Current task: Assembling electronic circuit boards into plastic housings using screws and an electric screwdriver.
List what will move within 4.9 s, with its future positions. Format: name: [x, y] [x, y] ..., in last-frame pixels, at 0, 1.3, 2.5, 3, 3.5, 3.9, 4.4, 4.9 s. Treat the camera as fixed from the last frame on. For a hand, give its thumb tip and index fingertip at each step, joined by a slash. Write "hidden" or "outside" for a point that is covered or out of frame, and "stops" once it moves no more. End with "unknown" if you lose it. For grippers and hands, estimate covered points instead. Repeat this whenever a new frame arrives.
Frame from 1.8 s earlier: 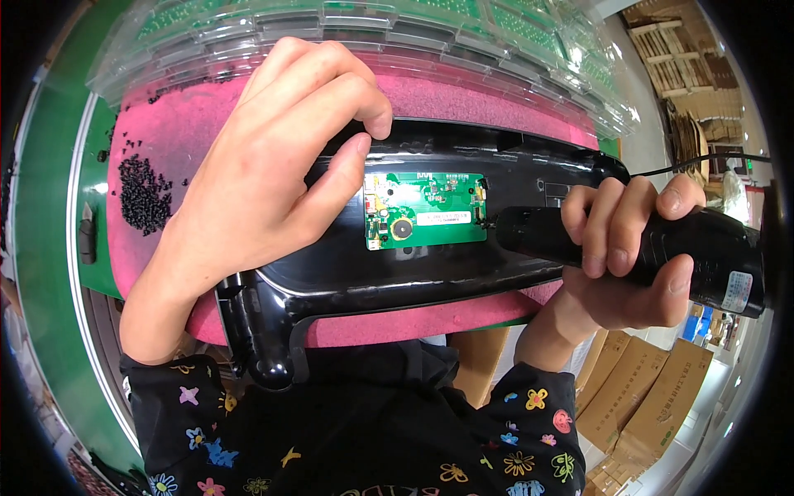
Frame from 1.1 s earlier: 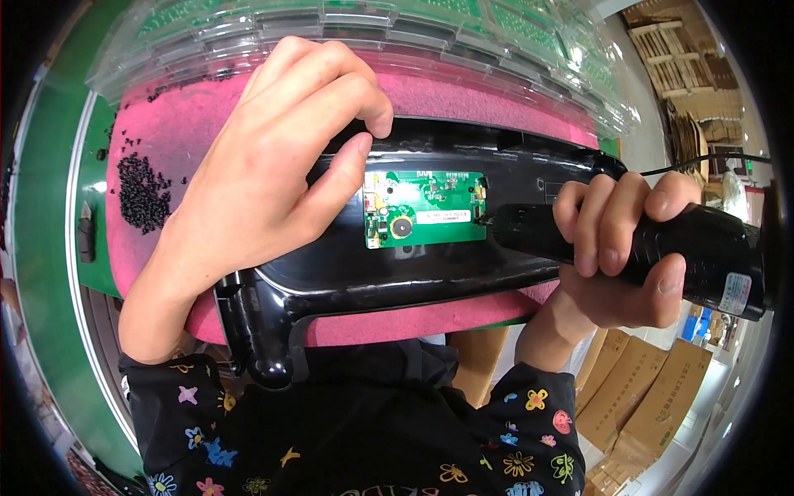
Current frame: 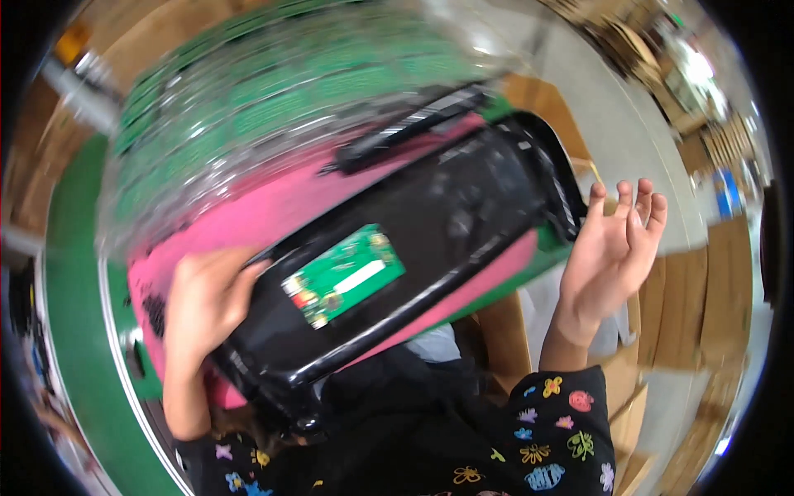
white foam wrapping sheet: hidden [560, 289] [582, 319] [550, 352] [670, 349] outside [458, 456] [468, 456]
left hand: [246, 278]/[243, 265] [66, 356]/[56, 351] [421, 368]/[433, 362] [387, 334]/[393, 330] [328, 300]/[334, 296] [379, 272]/[384, 272] [367, 271]/[368, 270] [339, 248]/[339, 244]
right hand: [632, 212]/[649, 184] [504, 312]/[504, 311] [554, 305]/[583, 309] [552, 335]/[552, 342] [720, 411]/[720, 402] outside [392, 460]/[400, 452] [403, 463]/[403, 459]

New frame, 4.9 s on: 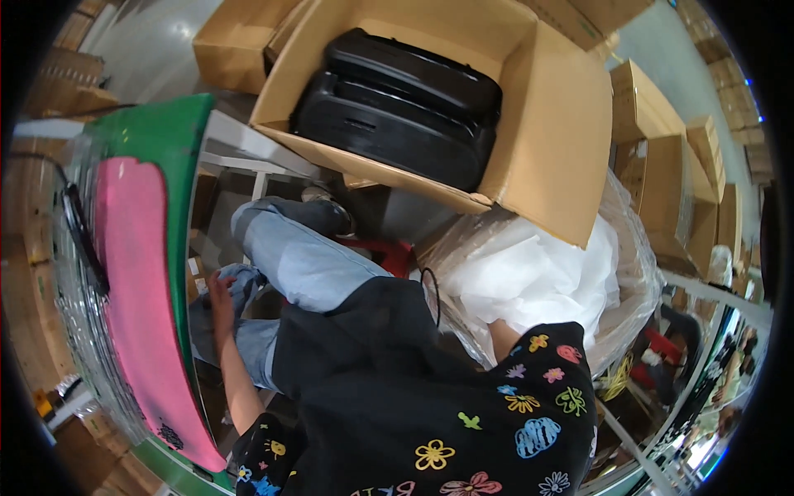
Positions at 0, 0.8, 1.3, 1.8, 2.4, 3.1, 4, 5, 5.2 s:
black plastic housing: hidden [440, 86] [385, 38] [198, 218] [152, 319] [163, 333] stops
green circuit board: hidden hidden hidden hidden hidden [80, 391] [134, 358] [137, 354] [140, 356]
left hand: [218, 278]/[223, 272] [276, 320]/[281, 314] [159, 413]/[155, 406] [122, 364]/[114, 353] [139, 360]/[132, 356] [113, 382]/[78, 376] [172, 385]/[145, 363] [174, 368]/[149, 356] [177, 365]/[151, 356]
right hand: [482, 341]/[482, 337] [414, 133]/[416, 90] [395, 70]/[392, 56] [202, 253]/[186, 259] [107, 383]/[95, 370] [74, 325]/[63, 337] [155, 327]/[128, 310] [159, 301]/[131, 300] [161, 300]/[132, 300]

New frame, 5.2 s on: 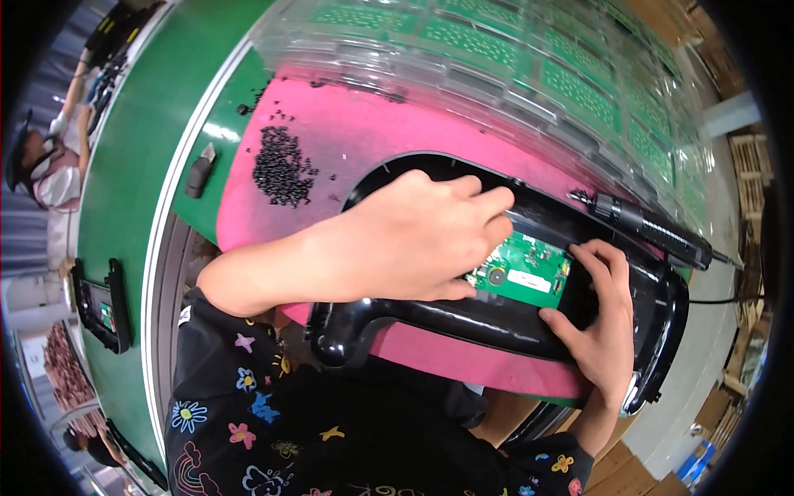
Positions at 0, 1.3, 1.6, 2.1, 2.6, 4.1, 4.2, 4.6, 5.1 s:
black electric screwdriver: [648, 228] [697, 222] [673, 264] [650, 273] [640, 271] [692, 269] [689, 281] [655, 342] [644, 354]
left hand: [452, 276]/[482, 223] [505, 195]/[501, 178] [524, 233]/[525, 213] [498, 262]/[512, 231] [481, 249]/[501, 234] [481, 261]/[479, 252] [483, 261]/[478, 251] [492, 282]/[488, 254] [490, 281]/[497, 262]
right hand: [553, 317]/[576, 252] [746, 238]/[739, 195] [738, 295]/[733, 237] [719, 292]/[709, 238] [705, 273]/[691, 233] [681, 247]/[682, 197] [683, 260]/[694, 201] [713, 387]/[739, 335] [689, 426]/[730, 365]

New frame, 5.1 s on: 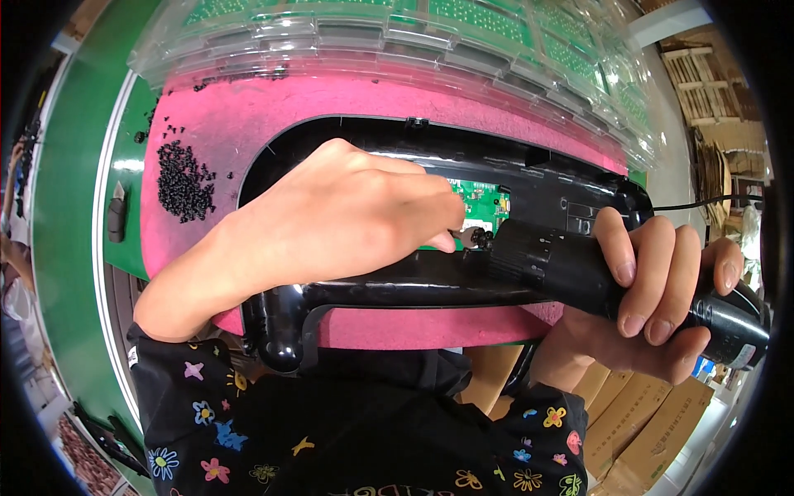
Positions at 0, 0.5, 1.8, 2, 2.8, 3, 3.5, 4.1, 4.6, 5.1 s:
black electric screwdriver: [620, 283] [649, 267] [632, 256] [643, 249] [649, 190] [626, 245] [626, 248] [580, 195] [555, 146] [590, 242]
left hand: [426, 245]/[427, 224] [418, 208]/[402, 200] [412, 239]/[408, 223] [429, 226]/[430, 209] [429, 175]/[428, 158] [426, 196]/[421, 174] [427, 191]/[430, 170] [401, 121]/[417, 102] [396, 145]/[423, 109] [405, 186]/[423, 153]
right hand: [695, 359]/[727, 282] [681, 309]/[703, 225] [662, 300]/[682, 213] [696, 265]/[711, 197] [632, 223]/[627, 122] [698, 315]/[722, 207] unknown

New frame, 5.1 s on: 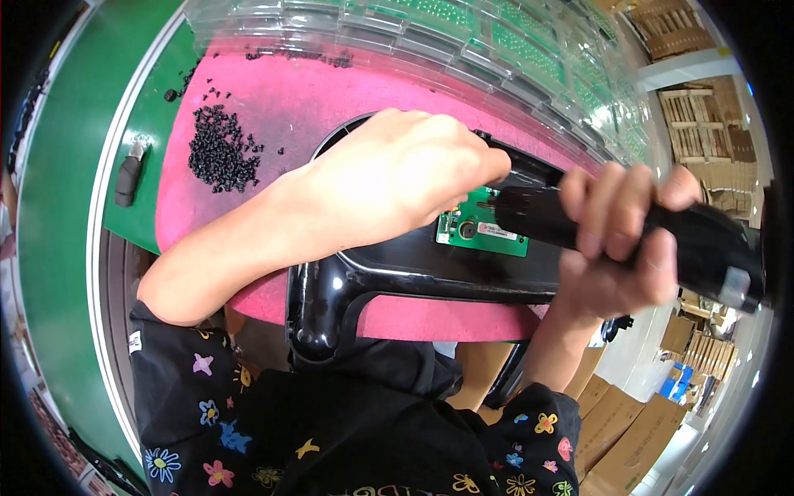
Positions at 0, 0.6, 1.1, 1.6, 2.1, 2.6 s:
black electric screwdriver: [627, 233] [629, 271] [623, 263] [622, 266] [613, 277] [595, 167]
left hand: [456, 187]/[476, 161] [482, 224]/[502, 194] [484, 227]/[508, 184] [462, 117]/[503, 78] [448, 125]/[462, 113] [430, 159]/[426, 140]
right hand: [662, 247]/[674, 177] [696, 325]/[716, 262] [689, 314]/[703, 241] [619, 286]/[633, 196] [519, 314]/[574, 219] [651, 158]/[634, 146]

